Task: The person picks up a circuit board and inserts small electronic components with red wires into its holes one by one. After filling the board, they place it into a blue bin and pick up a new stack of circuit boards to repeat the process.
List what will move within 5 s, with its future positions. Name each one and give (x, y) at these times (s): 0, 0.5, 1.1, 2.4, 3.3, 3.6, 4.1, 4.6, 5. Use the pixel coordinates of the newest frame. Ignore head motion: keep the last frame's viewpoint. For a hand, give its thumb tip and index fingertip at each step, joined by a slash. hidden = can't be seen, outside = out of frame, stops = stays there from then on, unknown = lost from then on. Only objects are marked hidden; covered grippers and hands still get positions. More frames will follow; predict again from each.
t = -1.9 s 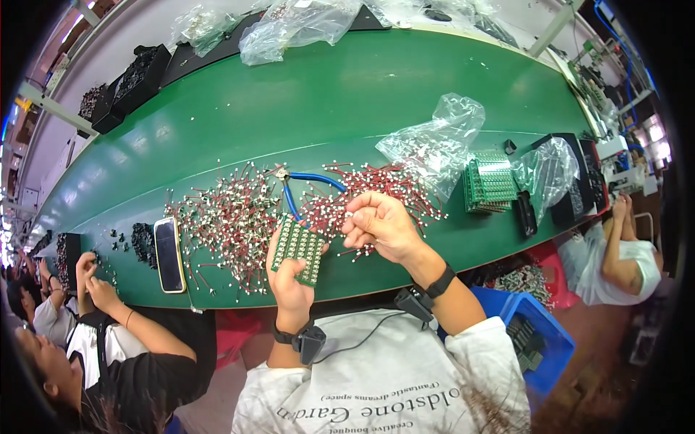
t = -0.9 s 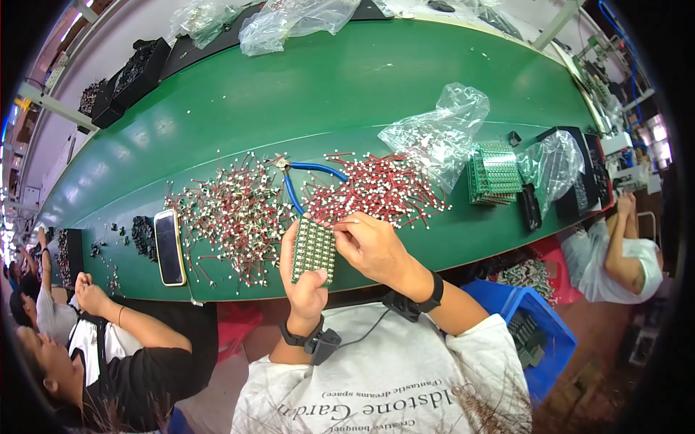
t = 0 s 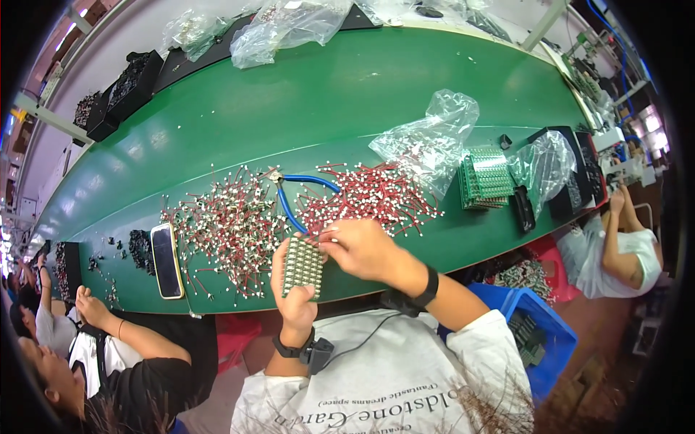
green circuit board panel: (303, 268) (284, 268) (294, 256) (306, 262) (287, 267) (302, 258) (328, 257) (328, 262) (293, 270)
red wire with white connectors: hidden hidden (322, 244) (330, 235) (308, 234) (330, 226) (359, 236) (354, 237) hidden
left hand: (307, 288)/(292, 234) (286, 284)/(275, 239) (293, 271)/(285, 225) (315, 287)/(294, 231) (283, 283)/(280, 231) (294, 270)/(296, 221) (326, 275)/(317, 223) (334, 282)/(317, 226) (298, 287)/(282, 236)
right hand: (327, 239)/(326, 233) (326, 164)/(328, 162) (331, 243)/(331, 238) (336, 251)/(332, 245) (320, 257)/(318, 248) (334, 249)/(335, 241) (361, 244)/(363, 242) (357, 251)/(356, 247) (339, 202)/(336, 194)

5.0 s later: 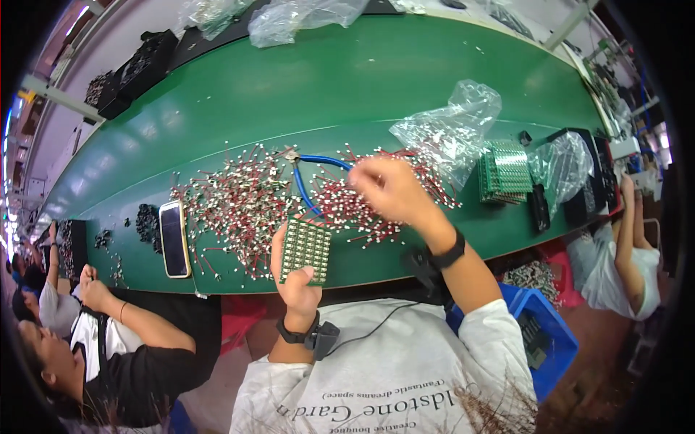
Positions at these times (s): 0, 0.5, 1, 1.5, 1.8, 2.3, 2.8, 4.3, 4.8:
green circuit board panel: (305, 252) (296, 255) (319, 242) (327, 243) (327, 242) (329, 245) (326, 245) (322, 239) (327, 241)
red wire with white connectors: hidden (356, 139) (341, 219) (332, 215) (332, 215) (335, 217) (330, 216) hidden hidden
left hand: (309, 270)/(295, 217) (281, 269)/(290, 219) (317, 257)/(307, 211) (337, 261)/(315, 210) (338, 261)/(314, 209) (337, 260)/(320, 209) (330, 262)/(319, 215) (330, 257)/(309, 205) (334, 261)/(315, 210)
right hand: (356, 185)/(354, 177) (357, 126)/(358, 125) (349, 218)/(345, 208) (338, 222)/(339, 216) (340, 224)/(339, 217) (346, 228)/(344, 223) (339, 221)/(340, 217) (337, 223)/(337, 215) (341, 224)/(336, 209)

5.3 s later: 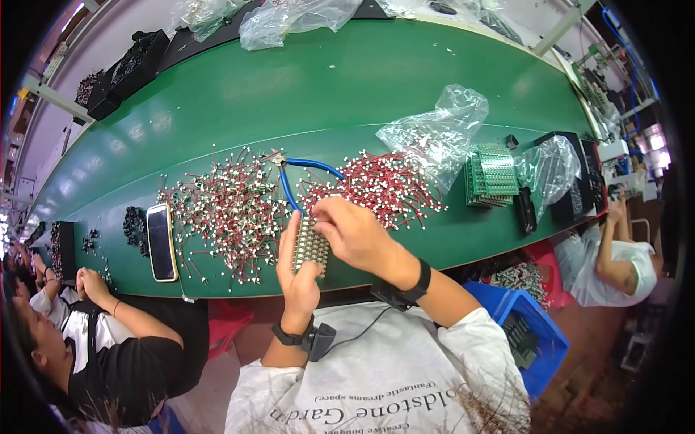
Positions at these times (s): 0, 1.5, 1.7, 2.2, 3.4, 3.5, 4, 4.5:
green circuit board panel: (311, 246) (300, 242) (308, 238) (313, 243) (270, 248) (269, 249) (290, 240) (304, 241)
red wire with white connectors: hidden (349, 211) (319, 240) (320, 227) hidden hidden hidden hidden
left hand: (315, 264)/(297, 212) (303, 256)/(284, 208) (319, 251)/(298, 208) (324, 254)/(307, 213) (281, 259)/(262, 221) (274, 260)/(251, 222) (299, 249)/(273, 210) (321, 247)/(292, 208)
right hand: (324, 223)/(320, 207) (367, 212)/(360, 202) (329, 246)/(323, 237) (327, 233)/(326, 225) (310, 177)/(314, 171) (308, 177)/(311, 174) (330, 206)/(329, 205) (321, 230)/(322, 223)

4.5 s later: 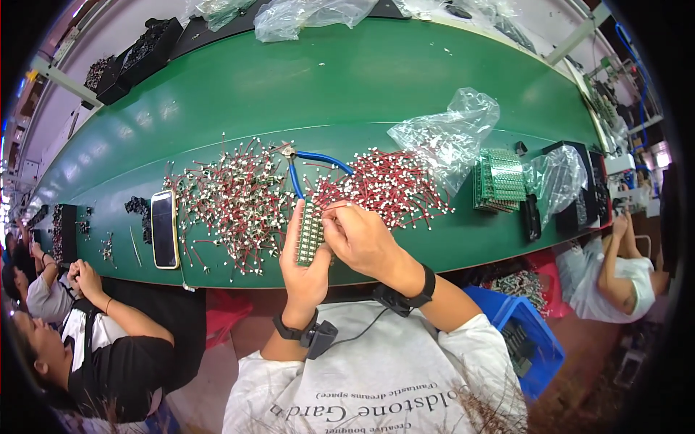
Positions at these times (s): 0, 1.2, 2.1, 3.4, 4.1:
green circuit board panel: (309, 234) (275, 241) (295, 229) (266, 240) (270, 231)
left hand: (326, 242)/(299, 200) (284, 252)/(261, 212) (312, 240)/(300, 211) (276, 248)/(267, 228) (283, 237)/(267, 210)
right hand: (327, 224)/(329, 217) (312, 167)/(311, 164) (320, 225)/(320, 219) (307, 192)/(308, 188) (334, 171)/(327, 166)

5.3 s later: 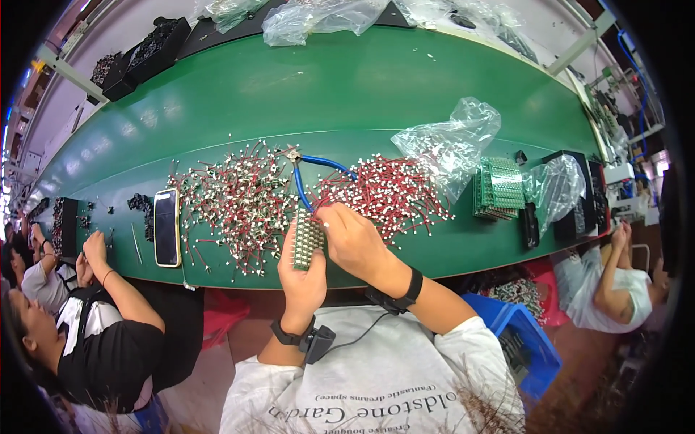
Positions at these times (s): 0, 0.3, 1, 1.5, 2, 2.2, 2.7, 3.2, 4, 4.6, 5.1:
green circuit board panel: (307, 239) (278, 237) (288, 230) (306, 234) (303, 235) (309, 239) (295, 240) (270, 245) (293, 234) (309, 238) (313, 242)
red wire with white connectors: hidden hidden (356, 183) (331, 219) (333, 220) (336, 218) (327, 217) hidden hidden hidden hidden
red wire with white connectors: hidden hidden hidden hidden hidden hidden hidden (342, 173) (334, 216) (317, 221) (319, 225)
left hand: (318, 250)/(300, 217) (290, 246)/(277, 220) (300, 240)/(287, 215) (320, 242)/(307, 218) (317, 246)/(303, 221) (318, 248)/(301, 216) (305, 252)/(285, 218) (282, 256)/(266, 227) (305, 243)/(286, 211) (327, 237)/(297, 204) (327, 250)/(305, 212)
right hand: (328, 227)/(322, 215) (348, 180)/(355, 165) (360, 187)/(360, 181) (336, 225)/(337, 221) (340, 228)/(340, 225) (337, 232)/(339, 230) (328, 229)/(330, 224) (346, 172)/(353, 166) (341, 214)/(341, 209) (322, 230)/(328, 230) (324, 238)/(331, 238)

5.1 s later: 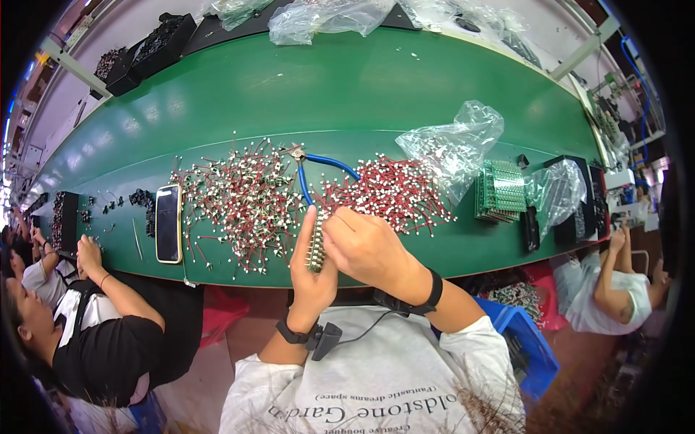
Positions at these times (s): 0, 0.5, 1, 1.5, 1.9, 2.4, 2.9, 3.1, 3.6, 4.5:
green circuit board panel: (317, 240) (294, 241) (288, 239) (306, 231) (311, 232) (313, 232) (312, 233) (309, 236) (278, 226) (304, 220)
red wire with white connectors: hidden hidden (372, 161) (353, 209) (325, 222) (325, 219) (325, 219) (326, 218) hidden hidden
left hand: (331, 248)/(310, 210) (304, 254)/(283, 209) (299, 249)/(272, 207) (316, 241)/(291, 197) (326, 240)/(306, 204) (329, 238)/(313, 206) (322, 247)/(309, 207) (319, 251)/(307, 211) (287, 241)/(281, 215) (316, 230)/(311, 211)
right hand: (328, 236)/(336, 236) (341, 189)/(348, 187) (374, 158)/(372, 157) (359, 212)/(356, 206) (329, 228)/(330, 222) (329, 227)/(332, 222) (329, 233)/(329, 227) (331, 233)/(332, 229) (383, 144)/(391, 141) (354, 221)/(343, 214)

